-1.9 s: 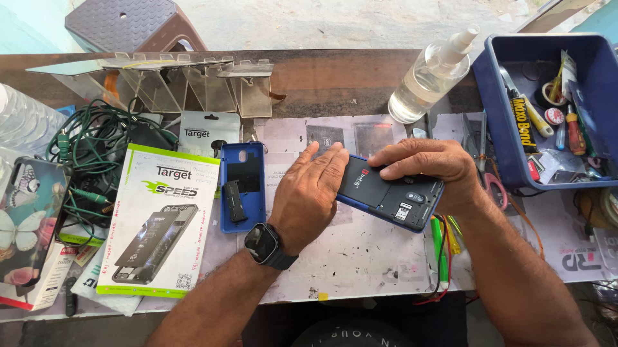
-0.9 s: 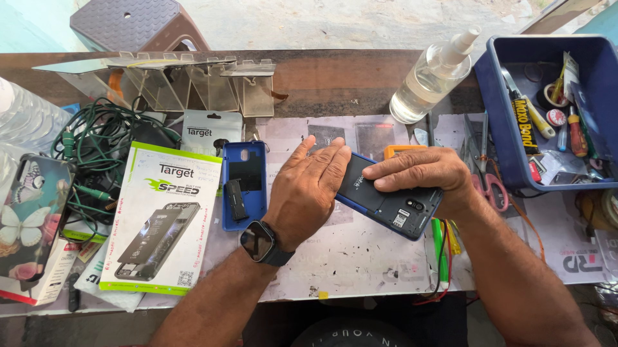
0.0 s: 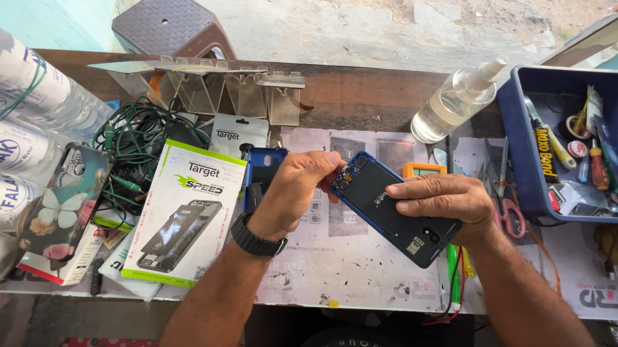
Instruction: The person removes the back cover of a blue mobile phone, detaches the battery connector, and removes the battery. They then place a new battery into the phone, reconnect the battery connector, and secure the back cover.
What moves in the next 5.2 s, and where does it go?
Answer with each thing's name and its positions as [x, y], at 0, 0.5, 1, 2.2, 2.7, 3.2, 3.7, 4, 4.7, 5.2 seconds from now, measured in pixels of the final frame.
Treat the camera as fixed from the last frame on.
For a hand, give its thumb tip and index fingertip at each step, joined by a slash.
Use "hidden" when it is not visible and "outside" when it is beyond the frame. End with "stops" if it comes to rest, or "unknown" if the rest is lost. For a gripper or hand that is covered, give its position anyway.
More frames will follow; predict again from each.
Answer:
left hand: [332, 154]/[349, 173] [344, 174]/[349, 179] [346, 175]/[349, 178] [344, 176]/[348, 181] [344, 176]/[346, 180] [343, 175]/[345, 181] [333, 155]/[343, 179] [347, 169]/[348, 180] stops

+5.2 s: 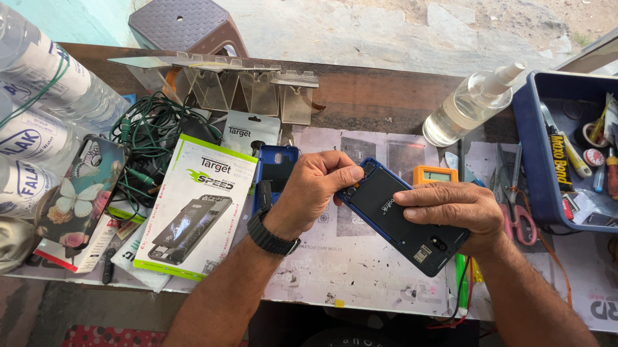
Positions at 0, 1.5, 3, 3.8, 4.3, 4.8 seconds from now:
left hand: [360, 170]/[360, 180] [359, 171]/[359, 180] [348, 156]/[354, 184] [351, 159]/[359, 184] [360, 170]/[363, 180] [360, 170]/[362, 180]

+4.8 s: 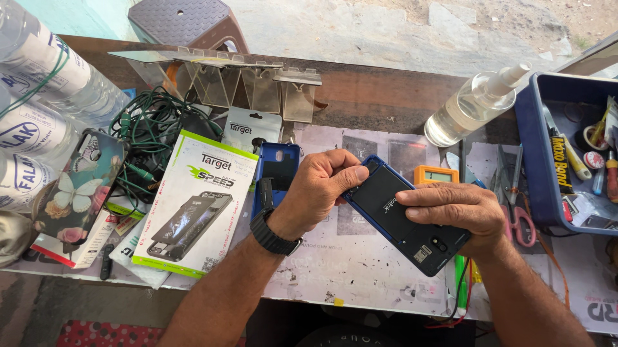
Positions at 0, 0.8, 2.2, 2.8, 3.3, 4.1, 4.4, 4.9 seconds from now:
left hand: [363, 169]/[365, 179] [364, 169]/[365, 179] [355, 163]/[361, 183] [365, 175]/[367, 177] [365, 176]/[367, 178] [350, 162]/[362, 184] [351, 163]/[362, 184] [355, 165]/[363, 182]

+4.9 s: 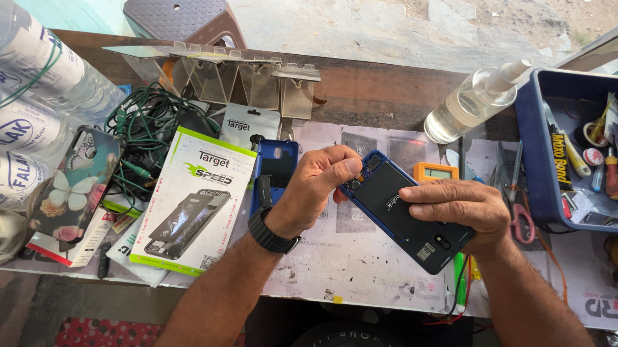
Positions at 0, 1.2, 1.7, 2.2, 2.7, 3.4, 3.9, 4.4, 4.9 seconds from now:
left hand: [355, 161]/[362, 179] [367, 175]/[368, 175] [360, 163]/[364, 179] [351, 157]/[364, 180] [364, 171]/[369, 175] [353, 159]/[363, 183] [367, 170]/[369, 176] stops

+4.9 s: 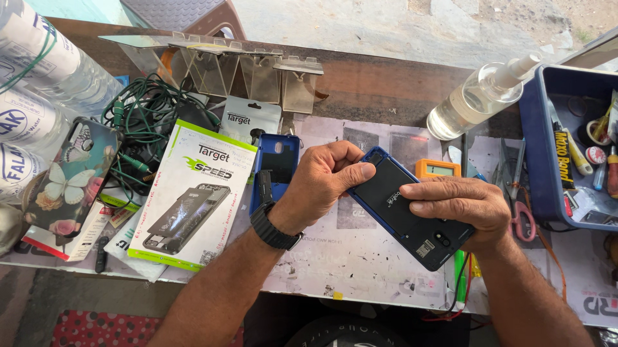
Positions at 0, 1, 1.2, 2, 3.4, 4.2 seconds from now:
blue phone with back cover off: [407, 209] [409, 200] [405, 192] [380, 198] [378, 216] [377, 219]
left hand: [370, 168]/[371, 170] [356, 152]/[365, 153] [371, 173]/[363, 140] [370, 173]/[381, 162] [377, 199]/[382, 175] [378, 204]/[382, 181]
right hand: [419, 220]/[416, 208] [415, 219]/[416, 203] [414, 215]/[415, 197] [469, 179]/[475, 159] [404, 213]/[427, 179] [401, 217]/[422, 181]

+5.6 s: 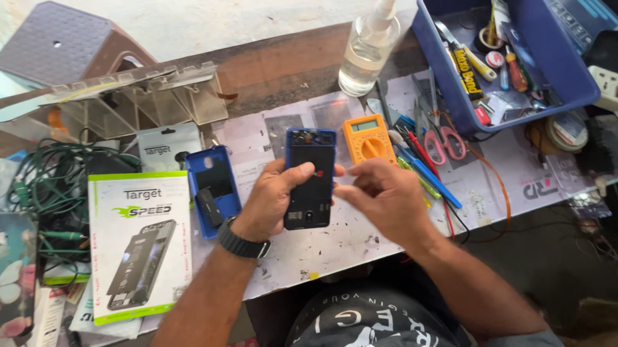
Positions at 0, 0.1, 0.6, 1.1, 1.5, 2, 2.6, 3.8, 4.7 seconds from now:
blue phone with back cover off: [310, 178] [316, 185] [299, 176] [297, 177] [299, 179] [299, 179] [298, 180] [303, 188] [313, 195]
yellow screwdriver: [421, 193] [421, 193] [421, 193] [421, 193] [421, 193] [421, 193] [412, 178] [450, 171] [398, 168]
blue pen-shaped tool: [431, 179] [431, 179] [431, 179] [431, 179] [431, 179] [439, 169] [417, 162] [417, 162] hidden
left hand: [308, 163]/[330, 159] [315, 171]/[335, 166] [287, 150]/[316, 154] [290, 151]/[313, 154] [292, 151]/[315, 156] [292, 151]/[315, 156] [291, 154]/[314, 159] [304, 176]/[323, 163] [315, 187]/[335, 173]
right hand: [340, 192]/[351, 175] [355, 187]/[367, 169] [455, 177]/[456, 167] [442, 191]/[447, 176] [444, 191]/[447, 177] [446, 190]/[450, 172] [422, 192]/[421, 169] [453, 165]/[441, 148] [384, 180]/[393, 149]

